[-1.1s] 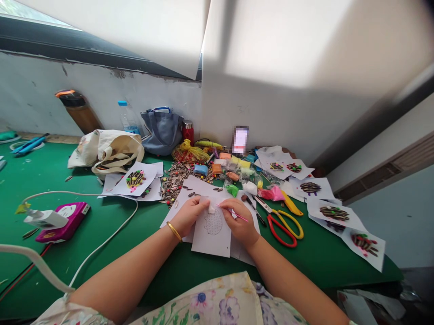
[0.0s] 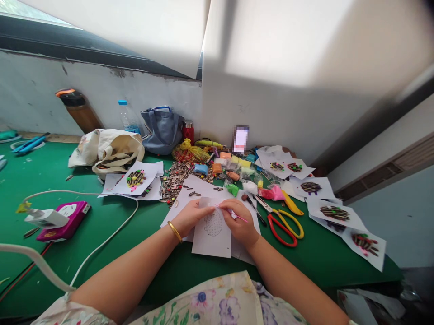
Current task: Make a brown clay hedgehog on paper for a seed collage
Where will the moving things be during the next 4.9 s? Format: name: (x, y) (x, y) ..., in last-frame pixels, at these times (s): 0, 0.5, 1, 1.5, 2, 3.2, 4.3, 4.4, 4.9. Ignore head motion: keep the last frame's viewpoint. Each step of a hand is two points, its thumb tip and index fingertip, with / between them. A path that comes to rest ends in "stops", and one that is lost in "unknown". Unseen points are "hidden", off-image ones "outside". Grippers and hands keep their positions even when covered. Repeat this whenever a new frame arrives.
small paper with hedgehog outline: (213, 227) (213, 225) (207, 225) (211, 209) (198, 191) (202, 192) stops
pink clay sculpting tool: (239, 218) (240, 216) (235, 205) (239, 201) (236, 213) (234, 208) (232, 213) stops
left hand: (217, 206)/(216, 207) (217, 207)/(218, 206) (215, 209)/(214, 209) (198, 186)/(210, 199) (212, 200)/(215, 194) stops
right hand: (224, 210)/(219, 208) (226, 208)/(221, 206) (229, 204)/(224, 203) (232, 198)/(227, 196) (226, 207)/(220, 197) (227, 204)/(223, 203) stops

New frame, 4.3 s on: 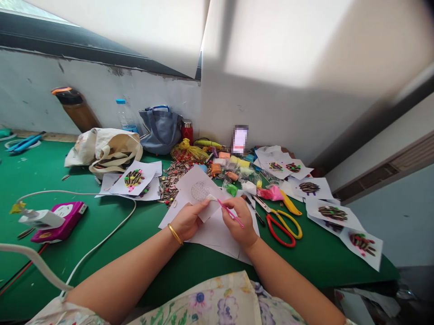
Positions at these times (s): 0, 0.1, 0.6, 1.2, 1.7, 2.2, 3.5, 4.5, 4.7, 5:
small paper with hedgehog outline: (200, 191) (200, 191) (200, 191) (200, 192) (200, 192) (200, 192) (200, 192) (205, 199) (213, 210) (204, 233)
pink clay sculpting tool: (231, 213) (231, 213) (231, 213) (233, 212) (236, 215) (235, 215) (236, 215) (224, 221) hidden hidden
left hand: (211, 199)/(212, 196) (211, 199)/(212, 196) (212, 200)/(212, 196) (212, 199)/(212, 196) (212, 199)/(212, 196) (211, 199)/(212, 196) (210, 198)/(211, 195) (216, 214)/(216, 204) (207, 194)/(215, 200) (213, 209)/(214, 205)
right hand: (224, 209)/(221, 206) (225, 209)/(221, 206) (225, 208)/(221, 205) (227, 206)/(223, 206) (226, 208)/(221, 206) (226, 207)/(220, 205) (228, 206)/(223, 201) (222, 207)/(217, 205) (230, 201)/(223, 194) (221, 217)/(210, 207)

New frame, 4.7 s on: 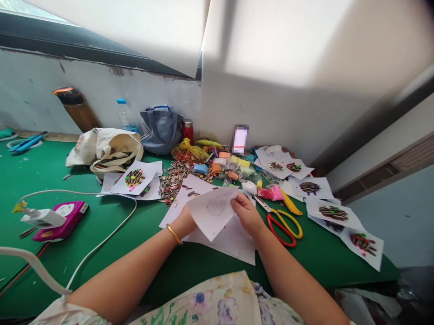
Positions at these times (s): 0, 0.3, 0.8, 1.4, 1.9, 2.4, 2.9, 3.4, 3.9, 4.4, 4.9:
small paper with hedgehog outline: (214, 209) (205, 232) (213, 214) (212, 213) (217, 211) (214, 208) (216, 215) stops
small bag of black clay: hidden hidden hidden hidden hidden hidden hidden (248, 176) (223, 204) (220, 204) (219, 207)
left hand: (208, 194)/(216, 200) (213, 209)/(215, 204) (205, 197)/(203, 196) (202, 195)/(200, 198) (206, 203)/(202, 202) (205, 214)/(212, 201) (207, 220)/(218, 202) (212, 226)/(218, 204) (211, 205)/(211, 202) (208, 207)/(210, 207) (212, 209)/(215, 206)
right hand: (231, 201)/(224, 194) (221, 216)/(211, 207) (223, 209)/(228, 187) (226, 207)/(216, 202) (237, 202)/(234, 193) (228, 210)/(218, 205) (231, 201)/(225, 193) (248, 178)/(247, 177) (225, 207)/(219, 201) (224, 207)/(215, 198) (219, 211)/(212, 201)

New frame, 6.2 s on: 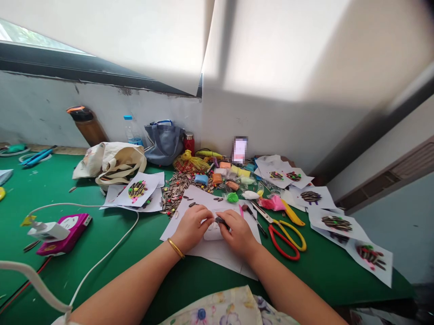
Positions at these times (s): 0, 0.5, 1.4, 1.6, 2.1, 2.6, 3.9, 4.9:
small bag of black clay: (221, 221) (222, 221) (223, 221) (223, 220) (223, 221) (235, 208) (250, 206) (250, 206)
left hand: (213, 219)/(212, 222) (214, 219)/(213, 223) (214, 219)/(214, 222) (214, 218)/(215, 218) (216, 220)/(213, 221) (206, 208)/(204, 219) (210, 214)/(207, 219) (211, 215)/(208, 222)
right hand: (221, 224)/(214, 215) (222, 223)/(215, 215) (223, 223)/(215, 215) (223, 223)/(216, 214) (223, 223)/(215, 215) (236, 211)/(233, 203) (229, 220)/(221, 214) (224, 224)/(215, 219)

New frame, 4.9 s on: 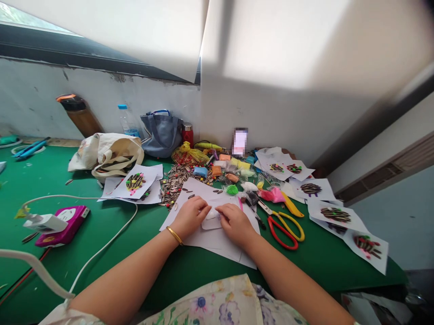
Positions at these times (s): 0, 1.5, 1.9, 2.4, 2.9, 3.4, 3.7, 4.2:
right hand: (223, 216)/(214, 210) (223, 215)/(215, 211) (223, 215)/(214, 211) (224, 215)/(215, 210) (246, 201)/(242, 196) (219, 213)/(218, 209) (217, 215)/(216, 212) (220, 214)/(216, 213)

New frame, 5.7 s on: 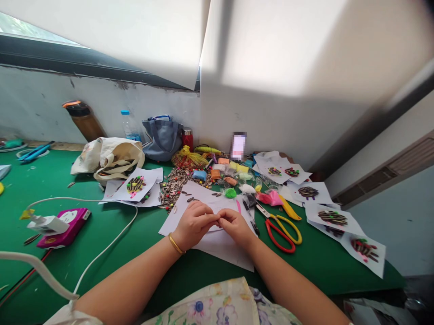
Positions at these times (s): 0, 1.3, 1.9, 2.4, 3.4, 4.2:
left hand: (216, 220)/(220, 219) (218, 222)/(219, 220) (209, 210)/(205, 212) (207, 206)/(203, 210) (204, 205)/(206, 204) (200, 201)/(201, 201)
right hand: (218, 220)/(217, 222) (216, 221)/(216, 223) (227, 207)/(220, 204) (229, 204)/(228, 198) (240, 203)/(236, 200) (224, 219)/(218, 214)

